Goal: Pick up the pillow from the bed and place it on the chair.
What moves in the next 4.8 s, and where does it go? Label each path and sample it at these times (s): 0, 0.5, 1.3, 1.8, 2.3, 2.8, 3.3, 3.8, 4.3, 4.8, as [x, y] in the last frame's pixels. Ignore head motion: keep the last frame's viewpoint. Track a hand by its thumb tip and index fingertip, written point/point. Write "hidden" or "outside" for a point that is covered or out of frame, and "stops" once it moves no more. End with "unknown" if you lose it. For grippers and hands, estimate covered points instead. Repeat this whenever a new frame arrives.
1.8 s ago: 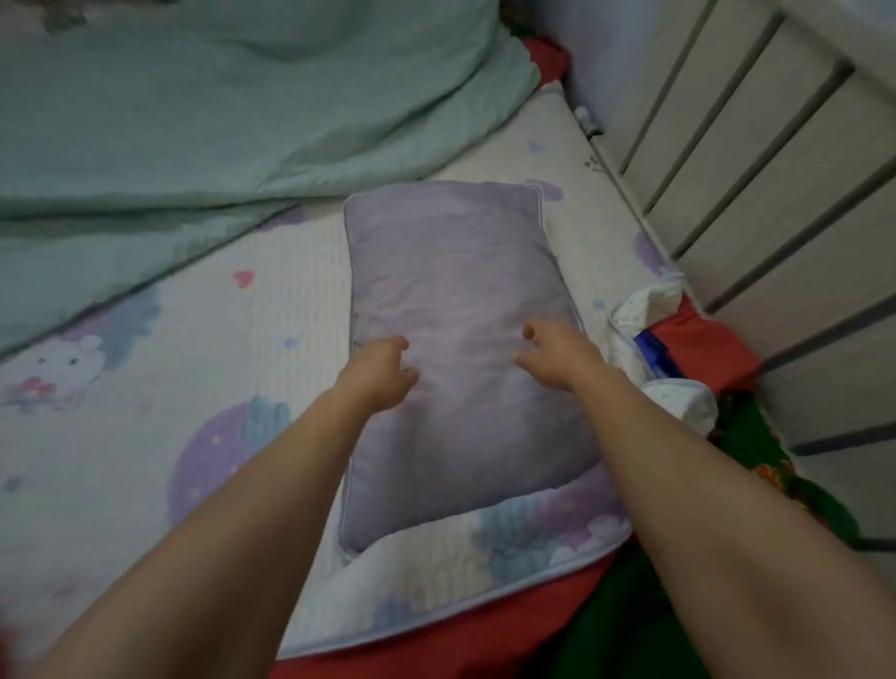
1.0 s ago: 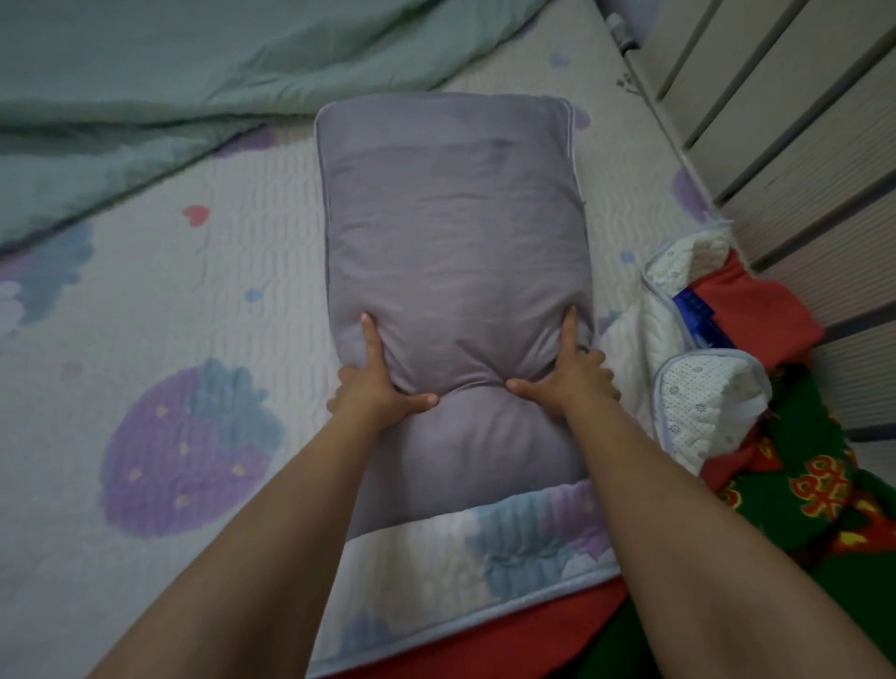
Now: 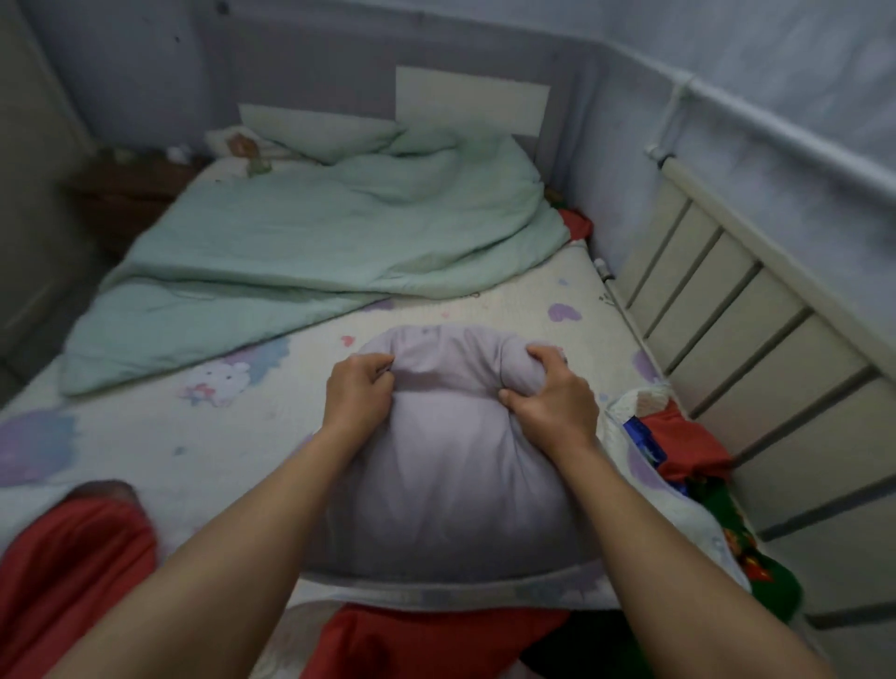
lavender pillow: [451, 434] [32, 551] hidden hidden hidden hidden hidden hidden hidden hidden
left hand: [383, 379]/[384, 382] outside unknown
right hand: [499, 391]/[525, 351] [180, 402]/[260, 286] unknown

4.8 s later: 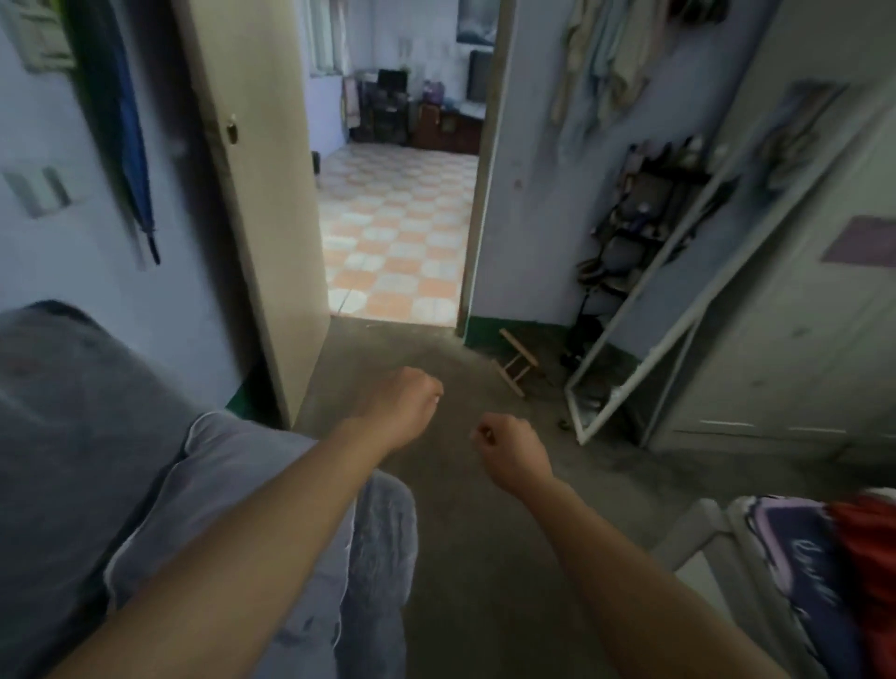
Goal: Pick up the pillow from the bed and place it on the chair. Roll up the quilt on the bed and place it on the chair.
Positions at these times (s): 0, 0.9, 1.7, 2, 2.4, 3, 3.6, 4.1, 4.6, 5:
left hand: [430, 390]/[435, 399] outside outside outside outside outside outside outside outside outside
right hand: [479, 434]/[490, 451] outside outside outside outside outside outside outside outside outside

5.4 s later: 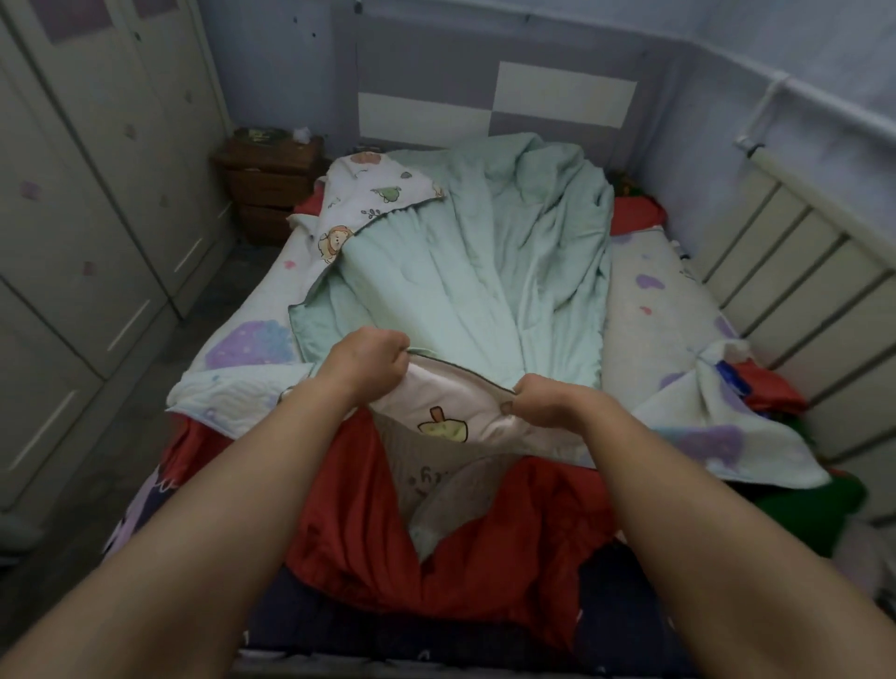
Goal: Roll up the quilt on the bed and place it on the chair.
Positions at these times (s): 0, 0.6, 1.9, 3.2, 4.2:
mint green quilt with cartoon lining: [469, 266] [475, 253] [457, 279] [472, 299] [477, 330]
left hand: [398, 349]/[386, 363] [405, 326]/[398, 335] [424, 306]/[413, 287] [449, 301]/[452, 311] [433, 317]/[432, 312]
right hand: [506, 407]/[511, 413] [519, 355]/[526, 370] [499, 302]/[512, 286] [511, 325]/[495, 320] [511, 333]/[508, 332]

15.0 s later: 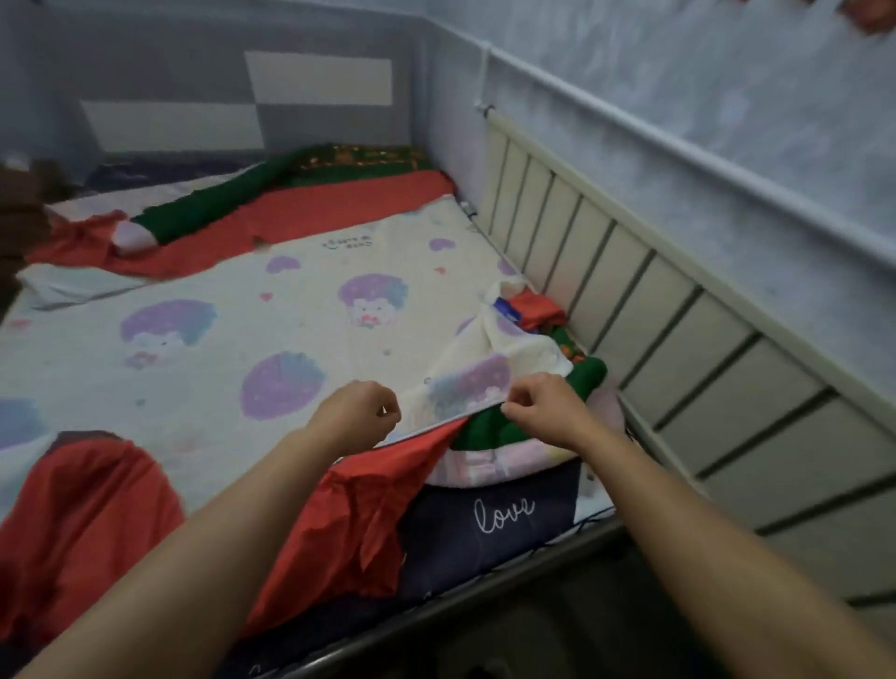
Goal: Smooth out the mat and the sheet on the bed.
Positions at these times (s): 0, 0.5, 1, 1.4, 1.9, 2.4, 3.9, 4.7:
white quilted mat with purple prints: [266, 329] [266, 329] [266, 329] [370, 340] [334, 312] [348, 305] stops
green patterned mattress pad with pink edge: [497, 431] [497, 431] [497, 431] [497, 431] [497, 431] [497, 431] [523, 400] [563, 420]
left hand: [390, 412]/[393, 420] [531, 371]/[532, 379] [497, 366]/[494, 346] [484, 358]/[485, 351] [384, 318]/[383, 311] [425, 359]/[426, 357] [534, 431]/[534, 421] [598, 459]/[598, 451]
right hand: [508, 408]/[518, 419] [590, 370]/[593, 379] [554, 350]/[554, 341] [519, 342]/[524, 334] [442, 306]/[438, 287] [472, 345]/[464, 336] [592, 429]/[590, 435] [674, 473]/[659, 478]

